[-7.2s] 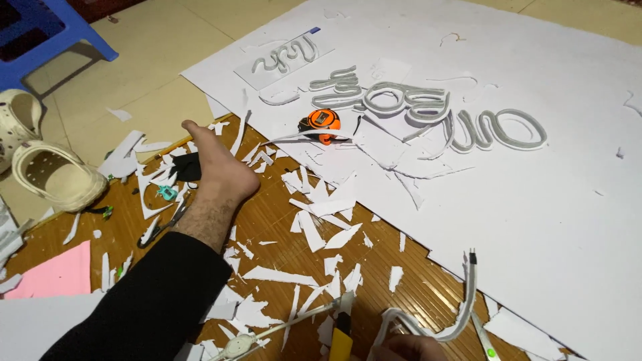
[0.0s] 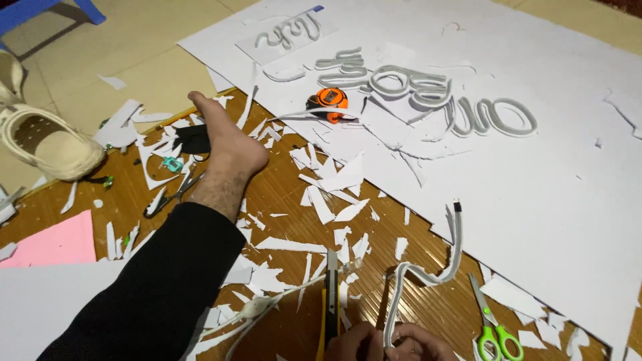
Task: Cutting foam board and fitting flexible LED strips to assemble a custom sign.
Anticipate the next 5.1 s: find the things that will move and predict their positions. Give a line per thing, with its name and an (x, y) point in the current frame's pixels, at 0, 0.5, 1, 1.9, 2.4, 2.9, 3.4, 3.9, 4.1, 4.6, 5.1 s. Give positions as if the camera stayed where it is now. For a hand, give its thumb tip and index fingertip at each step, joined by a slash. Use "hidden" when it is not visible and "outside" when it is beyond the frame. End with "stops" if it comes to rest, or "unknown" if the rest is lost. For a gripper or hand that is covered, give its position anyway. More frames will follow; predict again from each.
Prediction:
yellow utility knife: (330, 311) (318, 310) (320, 302) (383, 311) (318, 275) (327, 278) (347, 281) (350, 269) (342, 253) (347, 318) (385, 325)
bent LED strip on foam backing: (416, 273) (417, 279) (417, 285) (404, 286) (383, 278) (379, 295) (388, 286) (385, 284) (386, 280) (403, 277) (440, 280)
left hand: (193, 102)/(201, 111) (239, 121)/(189, 96) (176, 100)/(204, 113) (195, 107)/(198, 116) (209, 104)/(204, 114) (235, 133)/(198, 105) (245, 130)/(203, 105) (212, 106)/(213, 122) (244, 154)/(206, 90) (211, 116)/(192, 114) (229, 123)/(203, 114)

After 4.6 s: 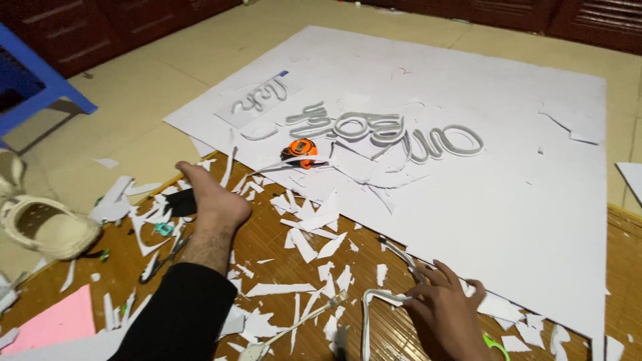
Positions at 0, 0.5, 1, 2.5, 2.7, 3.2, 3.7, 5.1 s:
yellow utility knife: (340, 346) (379, 348) (385, 307) (378, 346) (385, 346) (378, 343) (382, 345) outside
bent LED strip on foam backing: (393, 299) (427, 297) (436, 297) (377, 305) (384, 303) (378, 307) (379, 307) (383, 304)
left hand: (196, 175)/(181, 175) (213, 179)/(191, 174) (192, 173)/(210, 184) (182, 172)/(195, 178) (190, 169)/(201, 175) (180, 171)/(196, 179) (205, 173)/(191, 179) (223, 207)/(184, 162)
right hand: (400, 310)/(405, 304) (446, 321)/(450, 312) (436, 343)/(446, 334) (395, 354)/(391, 329) (400, 354)/(396, 343) (395, 360)/(390, 348) (395, 358)/(386, 346) (395, 353)/(391, 344)

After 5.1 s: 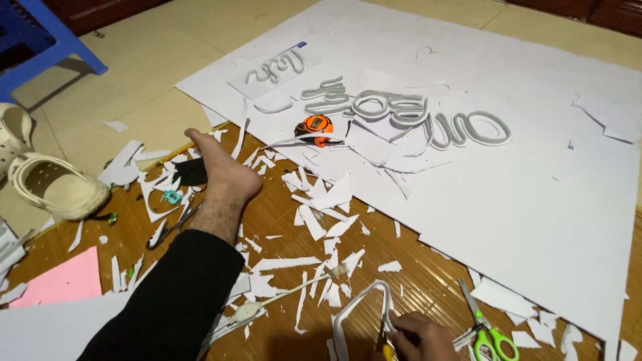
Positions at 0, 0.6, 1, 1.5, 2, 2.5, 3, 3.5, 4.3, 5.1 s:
yellow utility knife: (387, 349) (377, 343) (372, 333) (375, 329) (379, 329) (385, 341) (382, 350) (369, 352) hidden hidden
left hand: (230, 180)/(191, 130) (183, 140)/(195, 148) (192, 140)/(195, 149) (179, 138)/(201, 150) (210, 143)/(189, 146) (187, 138)/(200, 148) (184, 141)/(199, 149) (185, 141)/(181, 150) (178, 145)/(201, 155) (234, 178)/(187, 129)
right hand: (393, 337)/(389, 328) (390, 331)/(385, 325) (387, 339)/(384, 327) (389, 341)/(385, 327) (391, 342)/(386, 330) (392, 337)/(386, 329) (392, 338)/(388, 329) (397, 336)/(396, 321) (405, 350)/(405, 326) (401, 335)/(401, 313)

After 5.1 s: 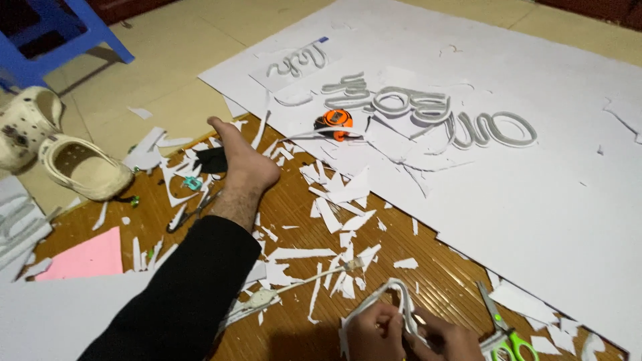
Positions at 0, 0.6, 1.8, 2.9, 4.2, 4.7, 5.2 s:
bent LED strip on foam backing: (400, 288) (394, 301) (394, 301) (404, 302) (409, 325) (452, 306) (432, 322)
left hand: (256, 168)/(214, 119) (210, 129)/(225, 139) (213, 128)/(230, 141) (212, 128)/(228, 140) (244, 133)/(224, 134) (228, 132)/(228, 140) (251, 147)/(222, 137)
right hand: (414, 335)/(414, 313) (400, 346)/(410, 325) (405, 349)/(403, 331) (415, 344)/(415, 323) (444, 327)/(465, 303) (448, 324)/(461, 306) (432, 309)/(448, 312)

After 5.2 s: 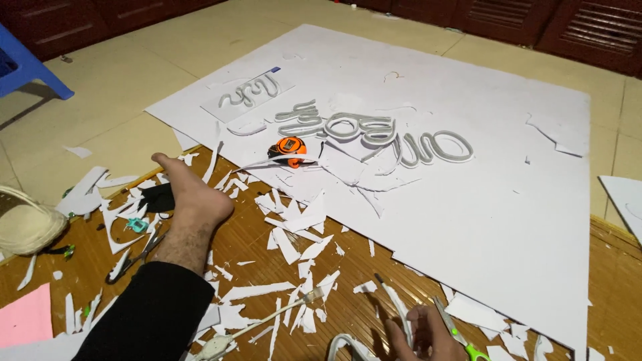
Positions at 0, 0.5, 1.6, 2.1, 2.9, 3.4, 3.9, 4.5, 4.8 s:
bent LED strip on foam backing: (386, 341) (380, 335) (372, 325) (378, 330) (378, 330) (378, 330) (378, 330) (374, 333) (424, 295)
white USB cable with inline switch: (241, 334) (241, 334) (330, 322) (203, 353) (202, 355) (200, 354) (204, 352) (204, 352) hidden
left hand: (190, 179)/(159, 170) (142, 163)/(168, 174) (194, 207)/(152, 154) (194, 199)/(153, 155) (185, 181)/(154, 169) (143, 165)/(164, 175) (148, 165)/(180, 173) (137, 165)/(165, 174) (143, 163)/(175, 174)
right hand: (390, 326)/(405, 326) (448, 319)/(461, 308) (441, 309)/(448, 310) unknown

